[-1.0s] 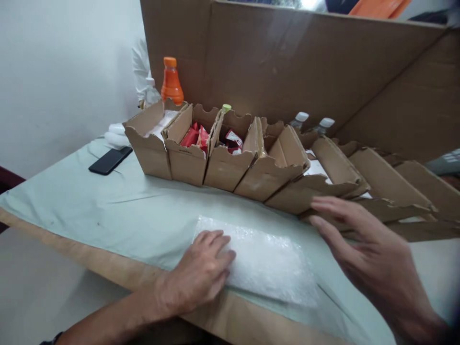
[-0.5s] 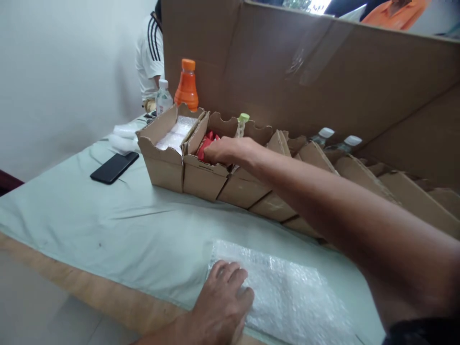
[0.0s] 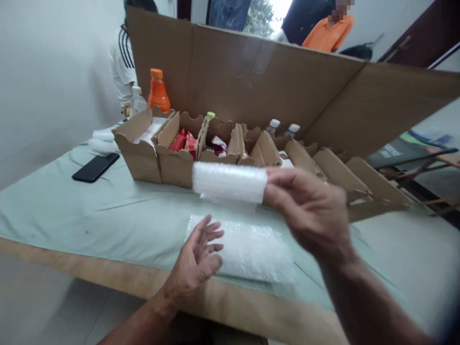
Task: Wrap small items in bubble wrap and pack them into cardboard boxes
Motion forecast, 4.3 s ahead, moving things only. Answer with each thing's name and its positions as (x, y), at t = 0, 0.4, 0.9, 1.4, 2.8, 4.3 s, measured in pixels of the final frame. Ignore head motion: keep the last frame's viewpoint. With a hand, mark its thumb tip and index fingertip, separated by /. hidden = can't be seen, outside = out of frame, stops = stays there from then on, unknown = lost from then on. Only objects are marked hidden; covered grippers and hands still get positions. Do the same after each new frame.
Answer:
bubble wrap sheet: (230, 183) (245, 269) (242, 310) (230, 325) (232, 241) hidden
left hand: (221, 258)/(214, 221) (245, 278)/(233, 261) (235, 321)/(243, 296) (213, 292)/(233, 276) (222, 264)/(223, 233) (216, 248)/(209, 218)
right hand: (263, 181)/(263, 187) (288, 313)/(284, 290) (259, 297)/(268, 251) (270, 310)/(262, 266) (160, 122)/(157, 124) (260, 253)/(251, 238)

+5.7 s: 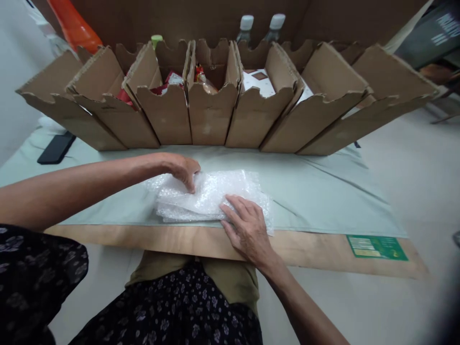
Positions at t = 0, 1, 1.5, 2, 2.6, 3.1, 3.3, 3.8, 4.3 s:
stack of bubble wrap sheets: (212, 198) (159, 196) (88, 165) (58, 151) stops
cardboard box with red snack packets: (370, 103) (370, 103) (370, 103) (370, 103) (370, 103) (379, 138) (359, 167) (301, 162) (313, 157)
left hand: (192, 192)/(193, 183) (94, 204)/(102, 201) unknown

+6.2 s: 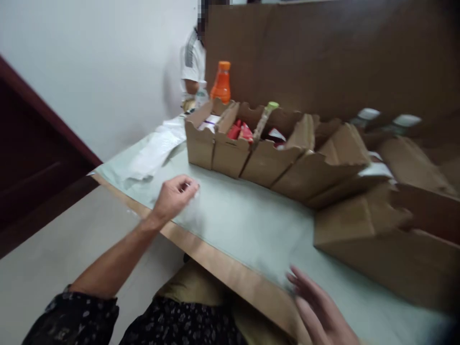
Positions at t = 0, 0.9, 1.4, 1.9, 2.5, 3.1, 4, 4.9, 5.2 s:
bubble wrap sheet: (185, 213) (285, 300) (281, 288) (279, 298) (275, 276) (271, 292) (284, 266) (281, 261) (281, 262)
cardboard box with red snack packets: (392, 240) (392, 240) (392, 240) (429, 266) outside stops
left hand: (197, 184)/(195, 189) (254, 261)/(269, 251) (266, 251)/(274, 239) unknown

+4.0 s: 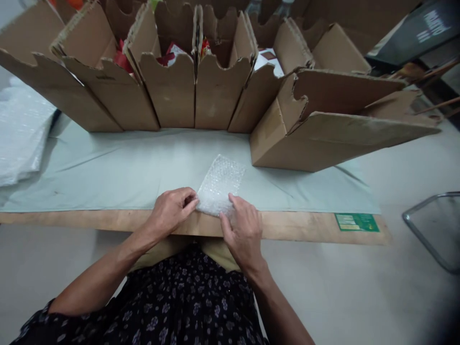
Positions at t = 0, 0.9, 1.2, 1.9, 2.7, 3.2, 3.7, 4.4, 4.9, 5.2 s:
bubble wrap sheet: (218, 188) (216, 186) (215, 186) (219, 199) (423, 103) (347, 128) (354, 130) stops
cardboard box with red snack packets: (334, 123) (334, 123) (334, 123) (334, 123) (354, 125) (358, 112) (330, 135) (360, 149) (369, 141) (391, 157)
left hand: (195, 200)/(195, 202) (198, 195)/(202, 187) (201, 196)/(207, 190) (218, 202)/(221, 199) (292, 146)/(312, 146) (299, 142)/(328, 126) unknown
right hand: (223, 212)/(225, 195) (224, 208)/(219, 201) (226, 197)/(219, 190) (227, 215)/(229, 192) (452, 96)/(453, 96) (375, 121)/(362, 119) (350, 160)/(348, 150) (367, 193)/(355, 180) outside/(424, 131) unknown

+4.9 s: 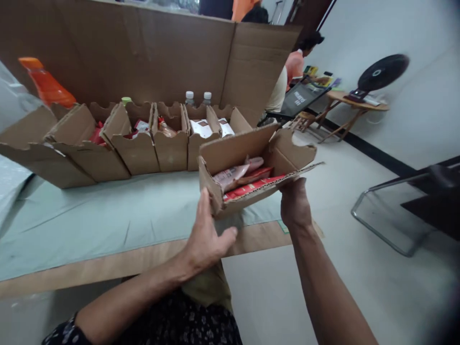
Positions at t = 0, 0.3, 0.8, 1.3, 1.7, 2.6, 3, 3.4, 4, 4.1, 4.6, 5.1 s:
bubble wrap sheet: hidden hidden hidden hidden hidden hidden hidden hidden outside outside (149, 233) (144, 230)
cardboard box with red snack packets: (252, 171) (267, 178) (270, 175) (265, 142) (256, 137) stops
cardboard box with white carton: (231, 123) (231, 123) (231, 123) (231, 123) (231, 123) (288, 218) (194, 166) (186, 159) stops

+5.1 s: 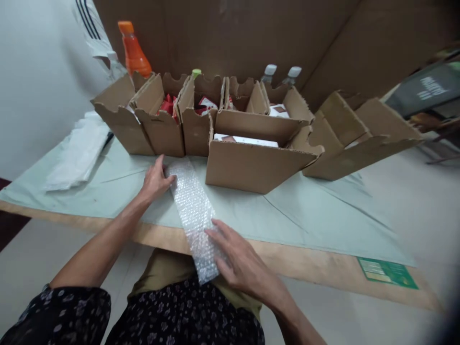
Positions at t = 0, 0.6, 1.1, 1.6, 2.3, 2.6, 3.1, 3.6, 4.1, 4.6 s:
bubble wrap sheet: (193, 216) (182, 214) (185, 198) (180, 202) (181, 205) (181, 214) (184, 215) (215, 236) (298, 149) (287, 150)
left hand: (173, 177)/(163, 157) (157, 223)/(166, 197) (170, 216)/(172, 196) (164, 228)/(170, 216) (165, 216)/(169, 204) (166, 228)/(171, 213) (158, 221)/(157, 207) (198, 236)/(199, 221) (207, 192)/(207, 177) (204, 191)/(203, 175)
right hand: (218, 261)/(203, 233) (195, 255)/(190, 253) (197, 237)/(194, 224) (189, 223)/(182, 218) (188, 227)/(183, 216) (189, 225)/(183, 217) (191, 218)/(184, 210) (230, 234)/(226, 227) (296, 140)/(305, 138) (334, 132)/(326, 134)

